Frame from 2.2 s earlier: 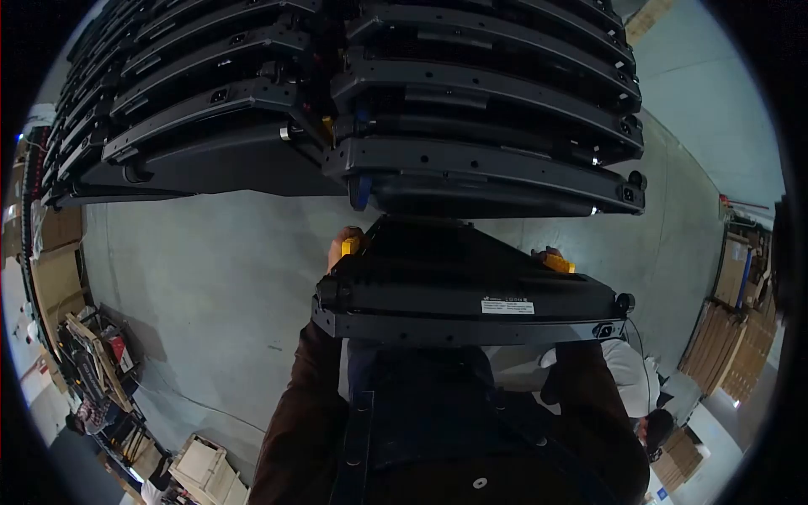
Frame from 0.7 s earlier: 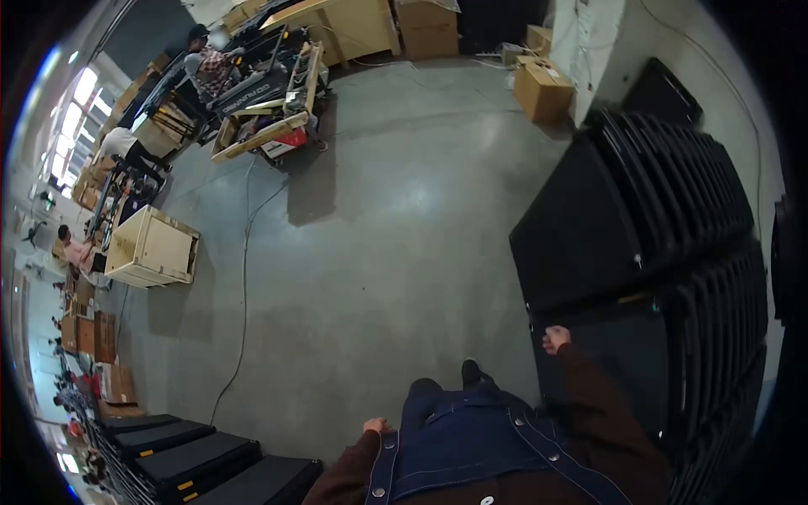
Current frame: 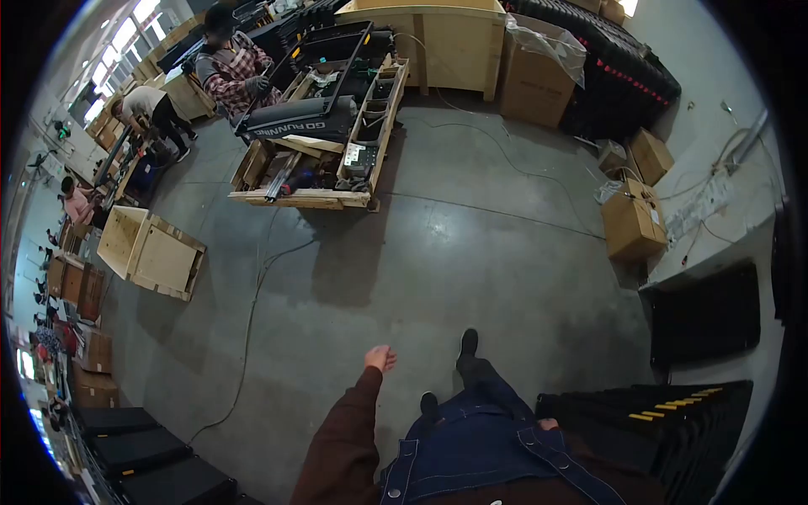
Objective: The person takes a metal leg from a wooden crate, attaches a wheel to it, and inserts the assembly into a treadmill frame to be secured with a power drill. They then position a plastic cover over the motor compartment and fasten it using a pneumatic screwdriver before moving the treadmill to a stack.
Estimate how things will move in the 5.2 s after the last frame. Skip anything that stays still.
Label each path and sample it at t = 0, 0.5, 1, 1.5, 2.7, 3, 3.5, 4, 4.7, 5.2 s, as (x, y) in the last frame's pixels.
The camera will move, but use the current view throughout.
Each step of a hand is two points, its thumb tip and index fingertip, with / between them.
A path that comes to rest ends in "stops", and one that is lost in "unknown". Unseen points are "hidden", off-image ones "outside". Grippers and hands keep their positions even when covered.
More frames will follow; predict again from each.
perforated sheet of black adhesive pads: (357, 157) (357, 157) (360, 165) (368, 42) (363, 22) (363, 23) (363, 25) (362, 31) (366, 49) (365, 39)
left hand: (387, 344)/(390, 347) (380, 183)/(384, 187) (367, 173)/(364, 190) (378, 64)/(376, 65) (370, 29)/(368, 33) (370, 30)/(368, 34) (369, 31)/(368, 35) (372, 43)/(370, 47) (375, 56)/(373, 61) (368, 50)/(367, 55)
right hand: (534, 420)/(535, 421) (529, 187)/(528, 191) (450, 109)/(452, 115) (371, 37)/(368, 37) (361, 25)/(361, 25) (362, 29)/(362, 30) (361, 23)/(356, 21) (359, 33)/(357, 33) (339, 68)/(341, 70) (356, 48)/(353, 50)

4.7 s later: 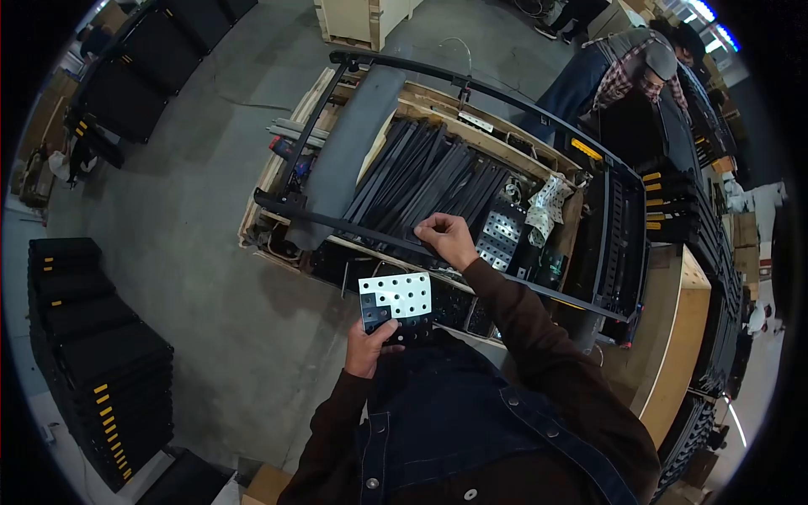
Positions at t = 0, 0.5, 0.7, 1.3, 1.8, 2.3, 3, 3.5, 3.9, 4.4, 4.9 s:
perforated sheet of black adhesive pads: (396, 307) (379, 318) (352, 308) (267, 296) (271, 236) (278, 233) stops
long black strip: hidden hidden hidden hidden hidden hidden hidden hidden hidden (445, 312) (598, 222)
left hand: (393, 321)/(391, 313) (376, 312)/(380, 304) (361, 304)/(364, 298) (272, 306)/(277, 302) (273, 244)/(276, 243) (275, 268)/(261, 257) (292, 352)/(292, 350) (306, 334)/(305, 331) (316, 336)/(315, 333) (383, 278)/(387, 267) (515, 63)/(518, 91)
right hand: (417, 231)/(418, 233) (385, 283)/(384, 273) (358, 295)/(357, 284) (300, 196)/(305, 201) (301, 200)/(307, 200) (314, 277)/(314, 269) (404, 230)/(402, 236) (367, 240)/(384, 225) (378, 235)/(384, 232) (462, 353)/(462, 355) (585, 270)/(591, 249)

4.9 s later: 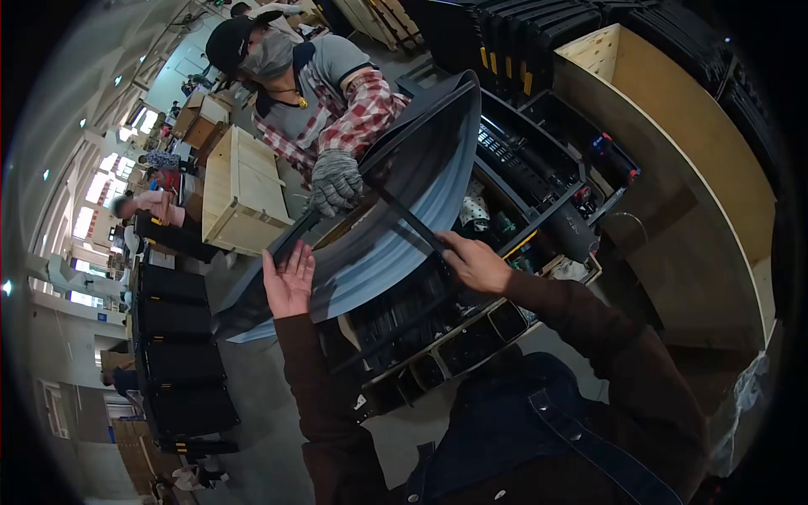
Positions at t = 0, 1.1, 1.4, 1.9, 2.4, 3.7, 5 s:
long black strip: (410, 220) (409, 248) (409, 248) hidden hidden hidden hidden
treadmill deck with black UREVO belt: (366, 215) (386, 230) (382, 229) (406, 244) (410, 253) (407, 251) (400, 253)
left hand: (263, 251)/(290, 245) (284, 260)/(297, 257) (289, 265)/(303, 264) (336, 315)/(345, 310) (366, 333)/(378, 345) (286, 380)/(281, 373) (282, 376)/(281, 374)
right hand: (446, 253)/(438, 233) (431, 237)/(443, 220) (479, 94)/(470, 110) (507, 160)/(508, 166) (528, 194)/(542, 192) (540, 182)/(538, 175) (543, 183)/(539, 174)

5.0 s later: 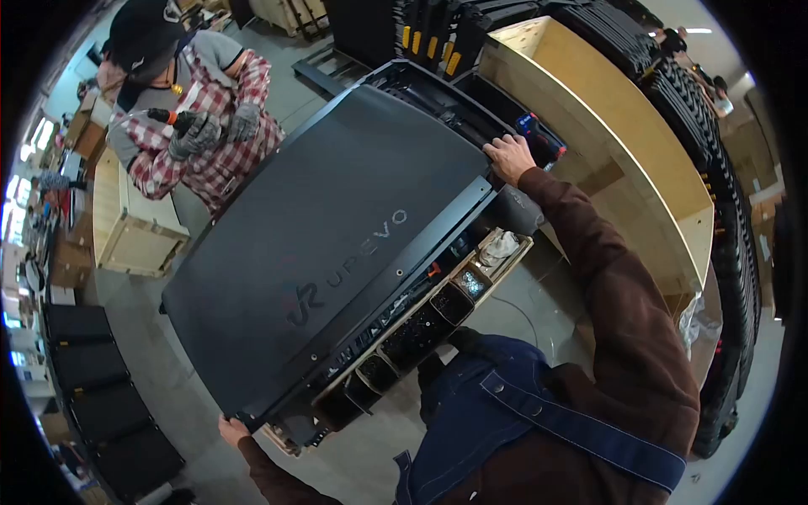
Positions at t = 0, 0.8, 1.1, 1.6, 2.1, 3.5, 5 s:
orange pneumatic screwdriver: hidden (517, 220) (524, 220) (585, 243) (554, 281) (474, 252) (398, 261)
left hand: (228, 416)/(225, 413) (454, 440)/(455, 440) (421, 447)/(429, 442) (345, 409)/(345, 410) (337, 398)/(335, 406) (415, 307)/(418, 296) (380, 350)/(372, 351)
right hand: (492, 161)/(488, 151) (526, 234)/(523, 222) (515, 233)/(511, 228) (582, 226)/(578, 229) (566, 264)/(568, 229) (462, 241)/(454, 216) (403, 280)/(399, 247)

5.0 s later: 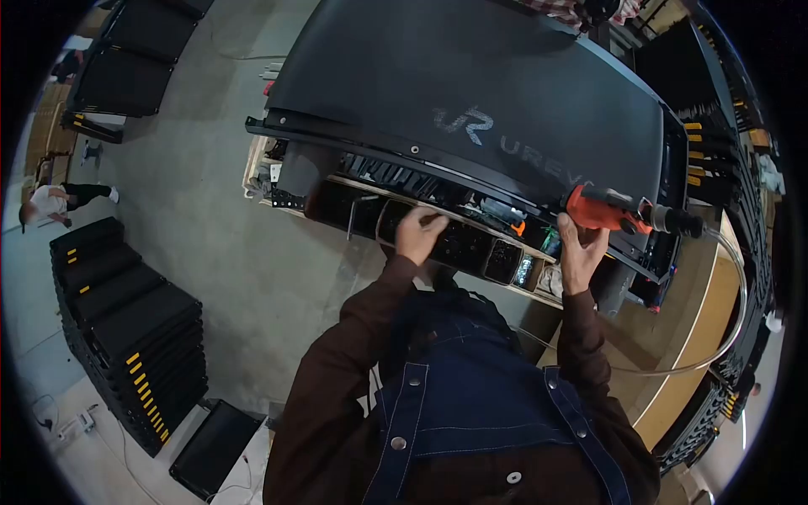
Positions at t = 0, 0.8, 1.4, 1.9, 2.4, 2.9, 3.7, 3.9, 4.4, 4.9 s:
orange pneumatic screwdriver: (603, 211) (594, 208) (594, 208) (594, 208) (594, 208) (596, 196) (609, 205) (608, 204) (603, 202) (601, 205)
L-shaped metal socket wrench: (352, 215) (344, 244) (352, 272) (447, 296) (499, 307) (512, 253) (514, 245) stops
left hand: (444, 219)/(435, 211) (348, 227)/(352, 227) (366, 238)/(369, 242) (456, 272)/(459, 260) (518, 276)/(509, 268) (528, 205)/(528, 212) (530, 201)/(531, 202) (527, 202)/(527, 204) (532, 205)/(535, 202) (530, 203)/(534, 201)
right hand: (562, 218)/(586, 200) (400, 232)/(402, 231) (403, 217)/(403, 218) (484, 272)/(482, 256) (529, 286)/(534, 278) (565, 213)/(575, 169) (581, 193)/(602, 173) (579, 194)/(599, 172) (576, 195)/(596, 179) (575, 200)/(594, 183)

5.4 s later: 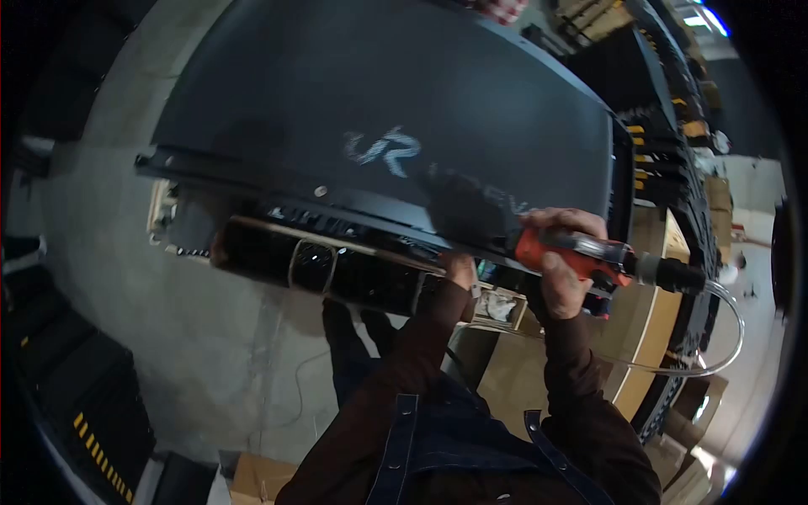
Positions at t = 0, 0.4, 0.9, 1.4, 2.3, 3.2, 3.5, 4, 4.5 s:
orange pneumatic screwdriver: (568, 254) (558, 256) (542, 266) (579, 330) (556, 369) (553, 352) (583, 350) (601, 349) (636, 342)
L-shaped metal socket wrench: (475, 288) (395, 264) (252, 261) stops
left hand: (460, 231)/(458, 222) (401, 271)/(396, 264) (292, 255)/(290, 245) (377, 292)/(380, 273) (364, 271)/(371, 268) (405, 286)/(417, 293) (469, 315)/(475, 316) (537, 329)/(536, 322) (576, 304)/(573, 306)
right hand: (544, 262)/(564, 213) (523, 255)/(568, 197) (509, 245)/(540, 216) (581, 321)/(597, 301) (572, 360)/(577, 347) (570, 344)/(576, 326) (597, 341)/(602, 327) (616, 343)/(616, 333) (645, 333)/(648, 325)

